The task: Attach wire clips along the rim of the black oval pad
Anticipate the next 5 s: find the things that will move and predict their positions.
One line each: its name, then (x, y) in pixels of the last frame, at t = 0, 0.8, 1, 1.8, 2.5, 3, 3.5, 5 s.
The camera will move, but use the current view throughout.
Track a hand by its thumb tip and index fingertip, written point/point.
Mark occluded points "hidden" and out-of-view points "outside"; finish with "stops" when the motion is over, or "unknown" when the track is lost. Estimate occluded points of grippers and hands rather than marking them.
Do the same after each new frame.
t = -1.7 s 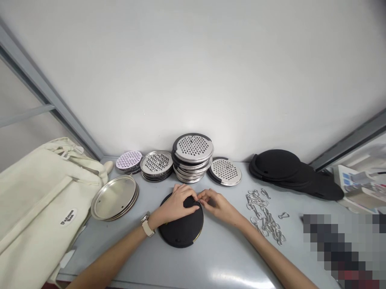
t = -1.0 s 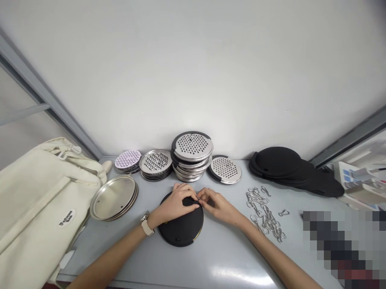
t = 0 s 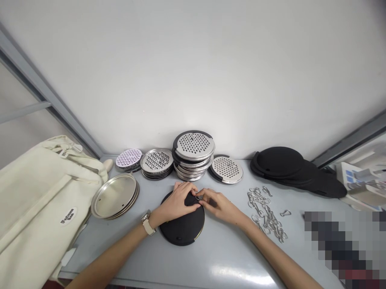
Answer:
right hand: (201, 202)/(196, 199) (201, 203)/(198, 199) (201, 202)/(198, 199) (202, 199)/(204, 204) (204, 199)/(207, 205) (203, 199)/(206, 206) (203, 197)/(206, 206) (201, 197)/(197, 197)

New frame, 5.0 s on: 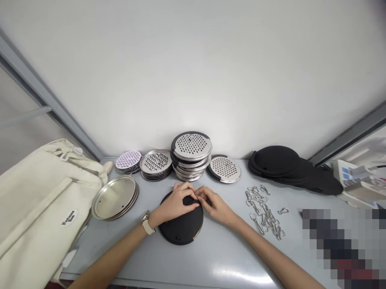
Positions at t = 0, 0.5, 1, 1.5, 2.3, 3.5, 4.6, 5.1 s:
left hand: (198, 205)/(197, 201) (197, 204)/(194, 198) (196, 204)/(194, 197) (196, 204)/(195, 197) (195, 203)/(195, 196) (196, 204)/(196, 193) (196, 204)/(196, 194) (196, 204)/(195, 199)

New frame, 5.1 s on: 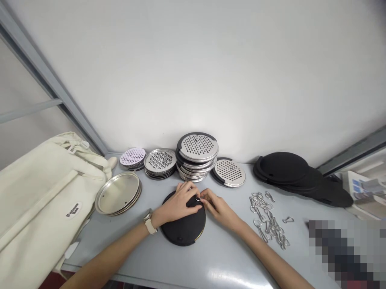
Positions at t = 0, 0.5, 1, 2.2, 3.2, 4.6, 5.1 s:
right hand: (203, 199)/(201, 201) (204, 200)/(205, 204) (202, 200)/(205, 207) (203, 199)/(207, 210) (202, 200)/(207, 211) (206, 206)/(210, 211) (203, 201)/(208, 211)

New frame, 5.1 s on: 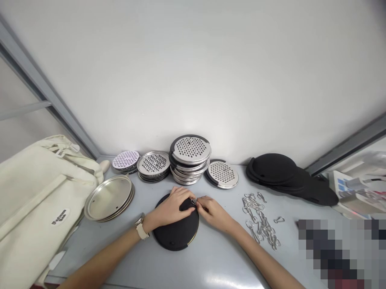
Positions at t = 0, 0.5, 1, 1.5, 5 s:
left hand: (194, 207)/(196, 202) (194, 208)/(195, 205) (193, 207)/(190, 208) (192, 207)/(183, 214) outside

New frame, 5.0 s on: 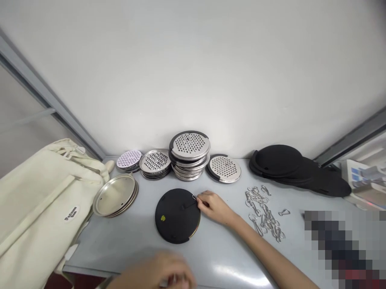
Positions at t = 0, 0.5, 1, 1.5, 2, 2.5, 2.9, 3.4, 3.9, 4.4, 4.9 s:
left hand: (186, 284)/(191, 284) (193, 203)/(192, 198) (193, 203)/(194, 198) (194, 203)/(193, 198) (193, 204)/(189, 201) stops

